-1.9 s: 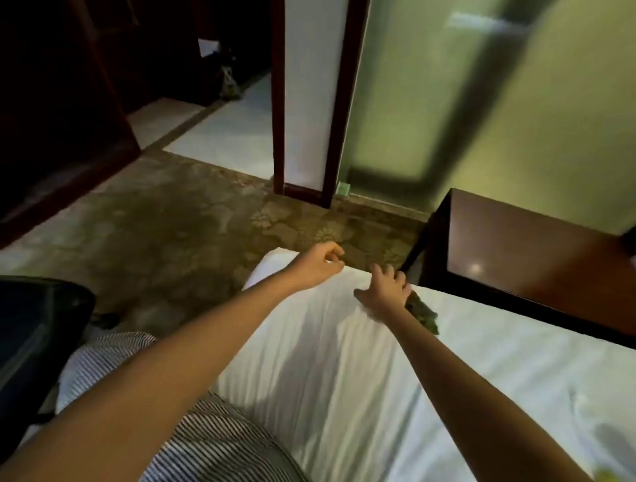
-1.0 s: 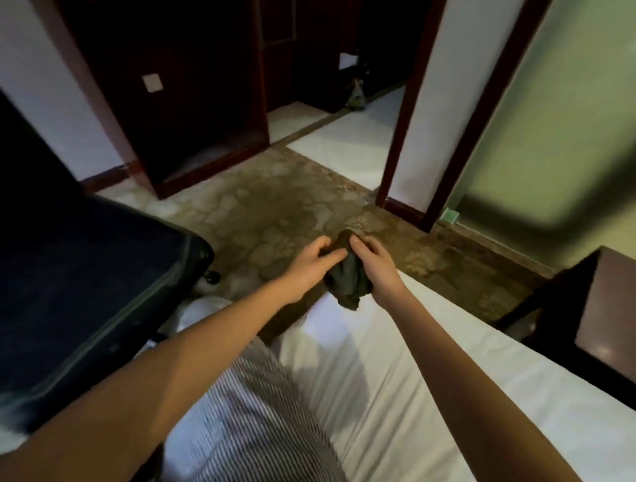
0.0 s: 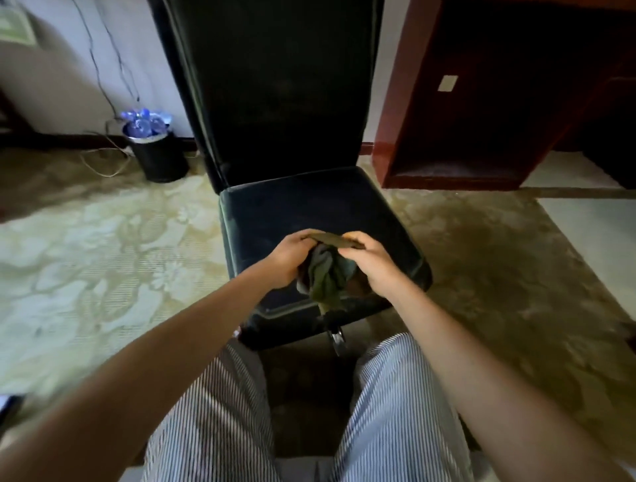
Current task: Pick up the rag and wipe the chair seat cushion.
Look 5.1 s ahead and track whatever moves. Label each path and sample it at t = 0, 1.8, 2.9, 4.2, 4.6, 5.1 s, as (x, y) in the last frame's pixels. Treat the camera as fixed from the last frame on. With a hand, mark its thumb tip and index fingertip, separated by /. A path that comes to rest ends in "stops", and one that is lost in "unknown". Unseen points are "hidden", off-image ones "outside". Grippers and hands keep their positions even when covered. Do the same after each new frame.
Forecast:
olive green rag: (326, 268) (203, 260) (197, 231) (206, 234) (187, 228) (204, 221)
black leather swivel chair: (313, 214) (321, 227) (317, 228) stops
left hand: (313, 241)/(329, 241) (205, 264)/(202, 257) (204, 237)/(206, 231) (218, 250)/(219, 240) (194, 236)/(196, 229) (219, 232)/(222, 231)
right hand: (339, 247)/(337, 240) (256, 245)/(254, 244) (231, 236)/(229, 223) stops

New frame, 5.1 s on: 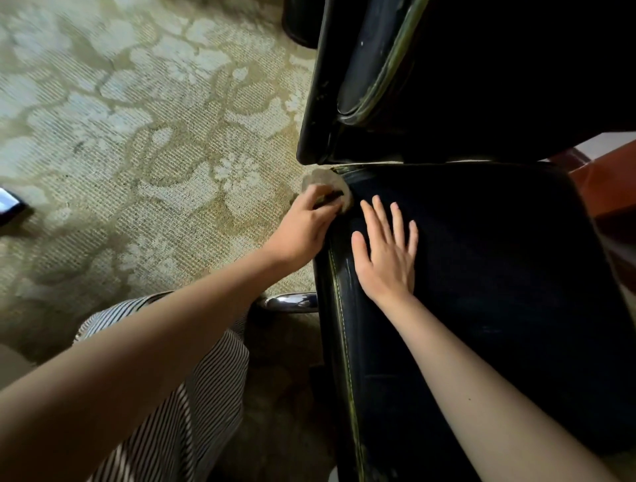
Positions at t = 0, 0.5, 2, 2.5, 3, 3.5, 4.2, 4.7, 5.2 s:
olive green rag: (328, 189) (330, 183) (340, 191) (349, 254) (306, 223) (312, 275) (328, 213) (328, 258) (365, 214)
black leather swivel chair: (462, 273) (467, 271) (463, 272) (467, 279) (467, 283) (466, 284) (464, 274) (468, 276) (472, 282)
left hand: (335, 211)/(338, 205) (329, 194)/(330, 174) (341, 199)/(340, 194) (345, 259)/(352, 250) (307, 235)/(303, 215) (312, 289)/(315, 268) (323, 229)/(329, 209) (321, 271)/(327, 259) (363, 227)/(362, 220)
right hand: (358, 233)/(365, 196) (373, 229)/(376, 205) (375, 228)/(372, 209) (375, 232)/(370, 212) (368, 269)/(368, 233) (369, 260)/(372, 227) (371, 243)/(380, 213) (372, 243)/(379, 213) (397, 265)/(398, 235)

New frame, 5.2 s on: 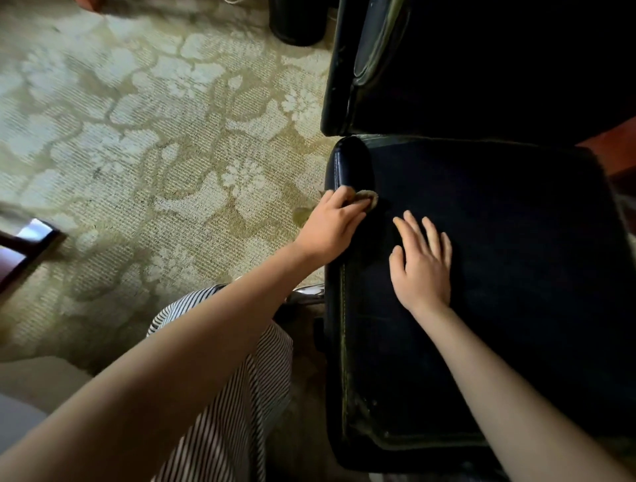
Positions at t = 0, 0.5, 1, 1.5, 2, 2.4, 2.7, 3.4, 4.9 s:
olive green rag: (363, 201) (367, 223) (352, 245) (317, 222) (327, 223) (322, 262) (329, 215) (343, 312) (370, 250)
black leather swivel chair: (472, 253) (477, 257) (481, 255) (481, 258) (474, 253) (476, 263) (484, 274) (485, 269) (493, 272)
left hand: (362, 213)/(361, 208) (363, 232)/(366, 223) (380, 262)/(385, 255) (313, 217)/(315, 204) (324, 232)/(325, 218) (317, 277)/(322, 256) (325, 230)/(329, 212) (330, 326)/(349, 313) (362, 255)/(376, 254)
right hand: (398, 246)/(397, 218) (401, 247)/(396, 221) (409, 244)/(415, 215) (384, 284)/(395, 244) (370, 264)/(381, 240) (369, 246)/(384, 223) (382, 262)/(395, 235) (383, 285)/(395, 252) (407, 264)/(405, 244)

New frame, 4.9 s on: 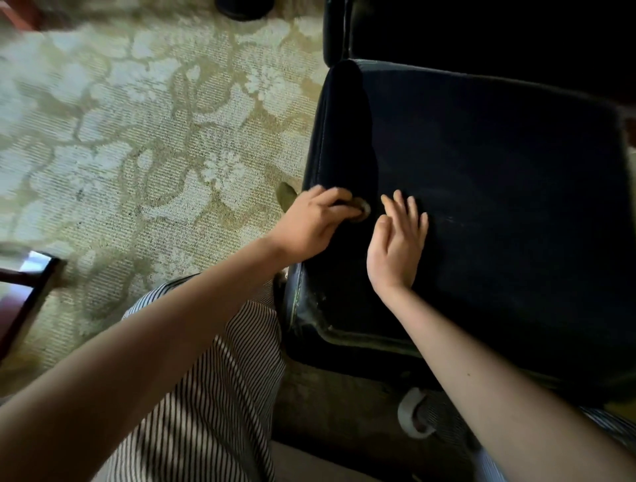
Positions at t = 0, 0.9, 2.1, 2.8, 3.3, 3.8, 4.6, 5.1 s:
olive green rag: (348, 209) (294, 207) (263, 181) (273, 174) (265, 207) (254, 198) (264, 160) (279, 136)
black leather swivel chair: (472, 204) (450, 217) (417, 202) (425, 202) (421, 208) (433, 200) (438, 189) (440, 191)
left hand: (340, 215)/(356, 212) (290, 212)/(295, 194) (259, 196)/(268, 188) (274, 186)/(284, 183) (271, 221)/(281, 207) (280, 195)/(287, 179) (303, 157)/(313, 140) (298, 143)/(308, 125)
right hand: (386, 214)/(383, 196) (327, 270)/(342, 230) (306, 198)/(331, 165) (310, 202)/(331, 167) (314, 197)/(335, 159) (334, 222)/(345, 189) (355, 194)/(371, 158) (362, 196)/(374, 167)

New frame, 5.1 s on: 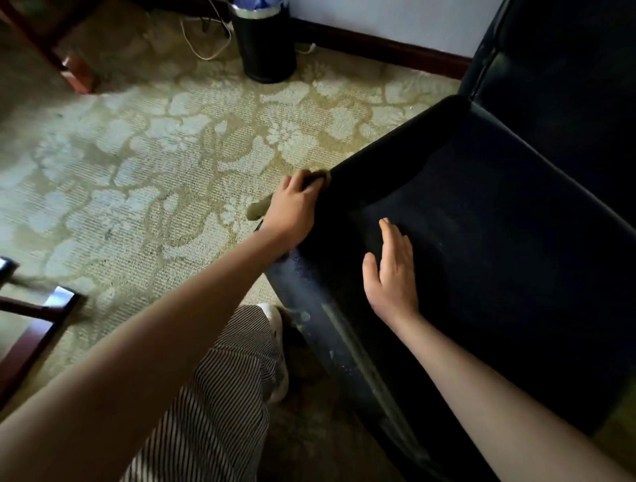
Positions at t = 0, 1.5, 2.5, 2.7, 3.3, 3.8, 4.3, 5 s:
olive green rag: (293, 192) (254, 282) (267, 264) (261, 248) (315, 326) (301, 228) (323, 258) (320, 209)
black leather swivel chair: (447, 248) (445, 282) (438, 265) (439, 258) (447, 262) (447, 271) (454, 268) (459, 265)
left hand: (310, 199)/(320, 182) (260, 298)/(256, 278) (270, 282)/(267, 262) (269, 266)/(261, 246) (321, 351)/(328, 321) (311, 232)/(302, 223) (336, 274)/(338, 257) (334, 218)/(335, 209)
right hand: (370, 251)/(383, 222) (364, 334)/(360, 278) (344, 280)/(349, 238) (342, 276)/(349, 235) (339, 270)/(347, 230) (370, 328)/(388, 263) (366, 321)/(384, 260) (353, 333)/(388, 255)

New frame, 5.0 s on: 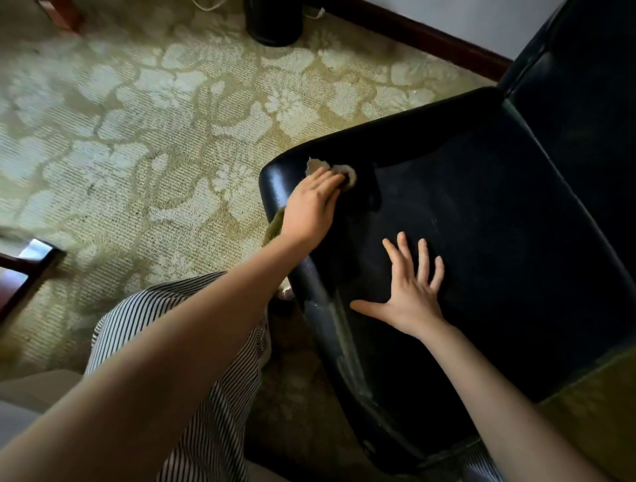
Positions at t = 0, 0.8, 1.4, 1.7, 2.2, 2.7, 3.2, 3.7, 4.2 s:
olive green rag: (323, 182) (344, 142) (348, 237) (350, 199) (356, 227) (360, 182) (380, 256) (373, 172) (405, 261)
black leather swivel chair: (452, 248) (468, 251) (468, 260) (466, 263) (473, 260) (484, 272) (497, 275) stops
left hand: (336, 193)/(338, 184) (354, 141)/(359, 127) (387, 259)/(390, 251) (373, 201)/(389, 188) (398, 234)/(406, 220) (388, 177)/(393, 161) (420, 268)/(433, 249) (400, 173)/(408, 153) (444, 294)/(450, 283)
right hand: (346, 304)/(385, 234) (348, 301)/(394, 226) (351, 303)/(420, 231) (358, 310)/(419, 234) (366, 315)/(428, 239) (421, 298)/(471, 243) (424, 316)/(465, 247) stops

